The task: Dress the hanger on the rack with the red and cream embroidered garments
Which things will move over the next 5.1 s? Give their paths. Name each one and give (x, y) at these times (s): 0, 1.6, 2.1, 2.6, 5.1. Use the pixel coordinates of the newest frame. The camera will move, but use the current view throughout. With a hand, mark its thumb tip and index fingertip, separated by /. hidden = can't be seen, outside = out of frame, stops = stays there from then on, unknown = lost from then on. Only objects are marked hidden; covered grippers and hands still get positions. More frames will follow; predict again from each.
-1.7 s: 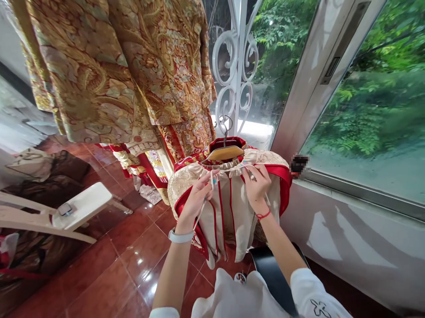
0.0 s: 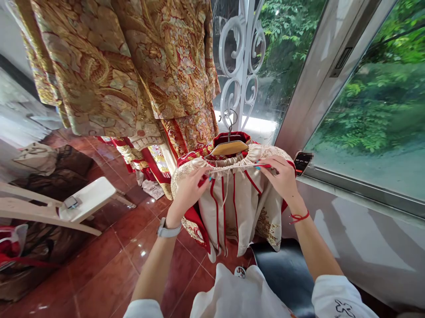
cream drawstring skirt with red trim: (230, 199) (216, 191) (215, 189) (228, 195) (228, 195)
cream jacket with gold embroidery: hidden hidden hidden (319, 258) (248, 252)
left hand: (205, 178)/(208, 171) (183, 202)/(167, 188) (181, 207)/(172, 190) (259, 270)/(252, 228) (194, 274)/(192, 271)

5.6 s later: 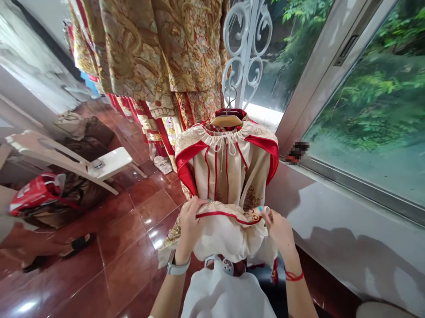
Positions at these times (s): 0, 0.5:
cream jacket with gold embroidery: (226, 228) (222, 206)
left hand: (200, 216)/(208, 207) (201, 203)/(201, 203)
right hand: (258, 211)/(260, 218) (235, 193)/(231, 189)

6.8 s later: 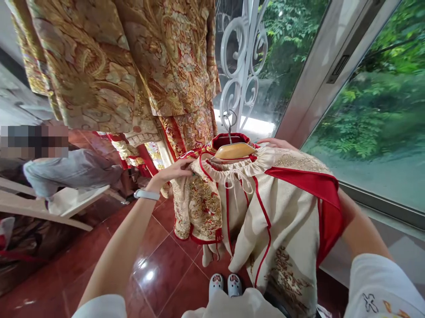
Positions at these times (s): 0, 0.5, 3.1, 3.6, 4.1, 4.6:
cream jacket with gold embroidery: (198, 201) (196, 198) (190, 185) (184, 185) (254, 186) (266, 175)
left hand: (196, 176)/(200, 163) (194, 176)/(201, 160) (257, 176)/(267, 167) (247, 148)/(249, 154) (235, 135)/(245, 128) (187, 148)/(191, 143)

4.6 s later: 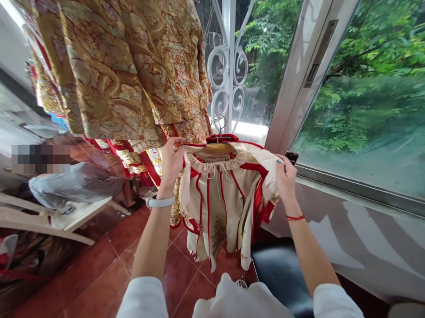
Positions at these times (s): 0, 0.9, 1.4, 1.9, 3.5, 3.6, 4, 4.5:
cream jacket with gold embroidery: (256, 168) (244, 181) (238, 187) (232, 194) (225, 191) (225, 192) (225, 189) (226, 187)
left hand: (186, 149)/(190, 145) (184, 220)/(180, 214) unknown
right hand: (275, 167)/(267, 160) (268, 216)/(270, 209) unknown

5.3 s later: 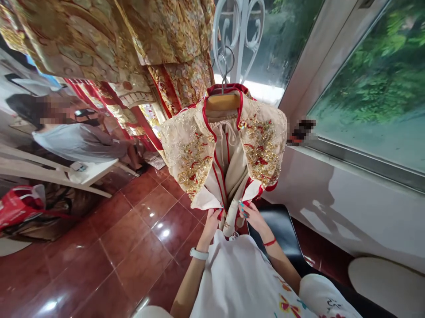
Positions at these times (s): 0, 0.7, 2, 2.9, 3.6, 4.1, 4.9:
left hand: (221, 210)/(220, 207) (222, 213)/(220, 214) (224, 209)/(220, 211) (226, 207)/(220, 211) (230, 206)/(225, 208) stops
right hand: (240, 207)/(241, 205) (246, 207)/(245, 205) (227, 213)/(228, 212) (234, 202)/(236, 202) (242, 203)/(240, 204) (249, 202)/(250, 201) (231, 211)/(232, 207)

